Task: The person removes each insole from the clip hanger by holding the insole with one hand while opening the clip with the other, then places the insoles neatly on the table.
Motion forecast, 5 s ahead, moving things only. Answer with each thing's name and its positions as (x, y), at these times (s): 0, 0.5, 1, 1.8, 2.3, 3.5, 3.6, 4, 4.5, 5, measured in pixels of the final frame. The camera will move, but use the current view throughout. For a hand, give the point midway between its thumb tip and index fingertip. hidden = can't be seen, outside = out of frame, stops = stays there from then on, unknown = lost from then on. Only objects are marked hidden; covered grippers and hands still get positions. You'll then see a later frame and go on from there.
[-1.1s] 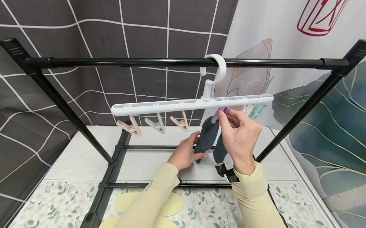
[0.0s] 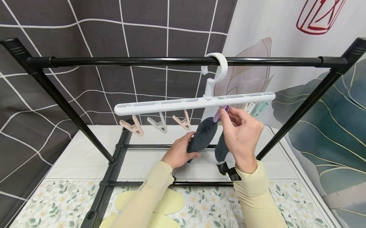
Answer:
dark blue insole: (202, 137) (200, 140) (205, 151) (212, 166) (217, 177) (224, 198) (224, 199) (227, 203) stops
left hand: (201, 143) (195, 146) (194, 155) (203, 168) (208, 179) (218, 201) (218, 202) (219, 204) stops

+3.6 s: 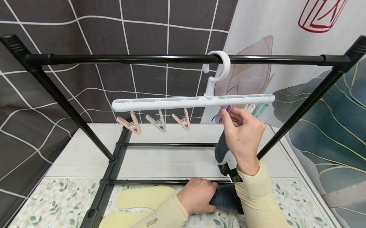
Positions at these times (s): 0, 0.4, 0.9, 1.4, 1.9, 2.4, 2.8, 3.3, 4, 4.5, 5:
dark blue insole: (221, 148) (221, 148) (221, 148) (221, 148) (221, 148) (221, 148) (221, 148) (221, 148) (221, 148) (223, 132) (224, 131)
white clip hanger: (200, 102) (199, 102) (198, 101) (198, 102) (196, 100) (195, 98) (194, 98) stops
left hand: (218, 201) (219, 203) (222, 204) (219, 204) (219, 206) (222, 207) (226, 201) (223, 178) (217, 145) (217, 140) (223, 138)
right hand: (227, 108) (226, 108) (226, 108) (228, 108) (226, 108) (228, 108) (234, 112) (243, 114) (244, 108) (243, 104) (243, 103)

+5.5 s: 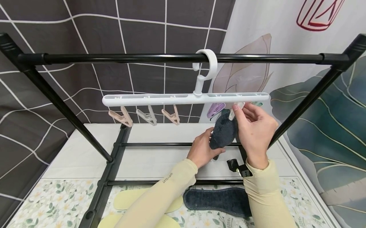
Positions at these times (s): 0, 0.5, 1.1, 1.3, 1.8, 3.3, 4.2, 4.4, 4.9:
dark blue insole: (224, 131) (223, 132) (222, 132) (222, 132) (221, 132) (218, 135) (216, 138) (214, 141) (214, 152)
left hand: (222, 138) (222, 138) (222, 138) (221, 139) (220, 140) (215, 143) (208, 146) (204, 148) (202, 158)

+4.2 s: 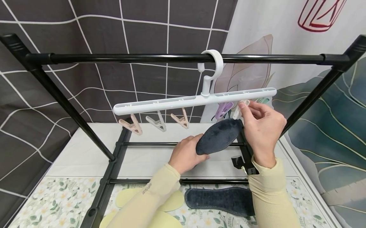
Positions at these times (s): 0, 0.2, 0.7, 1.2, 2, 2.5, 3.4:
dark blue insole: (218, 137) (216, 140) (216, 150) (219, 166) (224, 189) (229, 201) (232, 214)
left hand: (209, 145) (206, 148) (204, 158) (204, 171) (212, 194) (219, 205) (224, 214)

